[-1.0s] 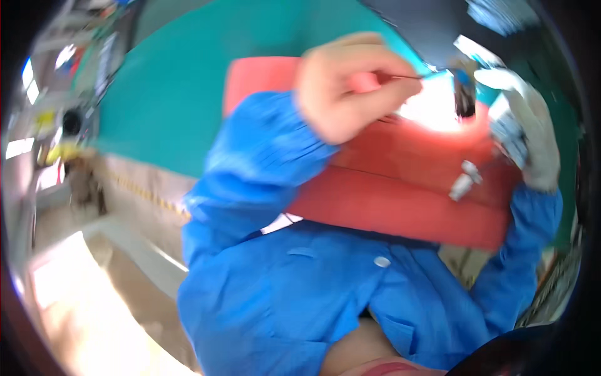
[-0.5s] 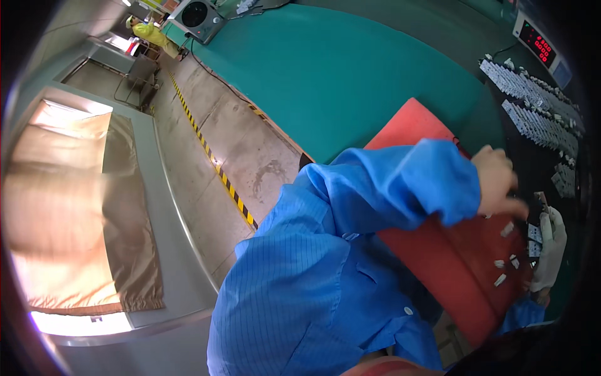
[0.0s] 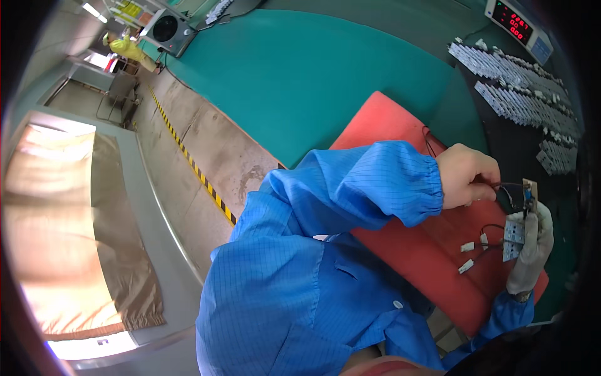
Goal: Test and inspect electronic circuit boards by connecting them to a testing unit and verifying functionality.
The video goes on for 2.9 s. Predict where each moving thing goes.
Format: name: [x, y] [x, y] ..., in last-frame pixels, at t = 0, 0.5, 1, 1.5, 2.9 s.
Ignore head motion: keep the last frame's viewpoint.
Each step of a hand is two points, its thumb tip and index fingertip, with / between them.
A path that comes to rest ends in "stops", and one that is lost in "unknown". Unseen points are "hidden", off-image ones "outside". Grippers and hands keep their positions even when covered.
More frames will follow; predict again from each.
circuit board with wired LED modules: [529, 202] [524, 227] [512, 205] [511, 204] [519, 200]
left hand: [491, 198]/[495, 189] [481, 196]/[481, 189] [471, 186]/[475, 177] [462, 183]/[469, 180] [480, 170]/[489, 163]
right hand: [535, 212]/[529, 202] [530, 239]/[540, 223] [512, 226]/[520, 197] [519, 218]/[518, 202] [523, 211]/[509, 200]

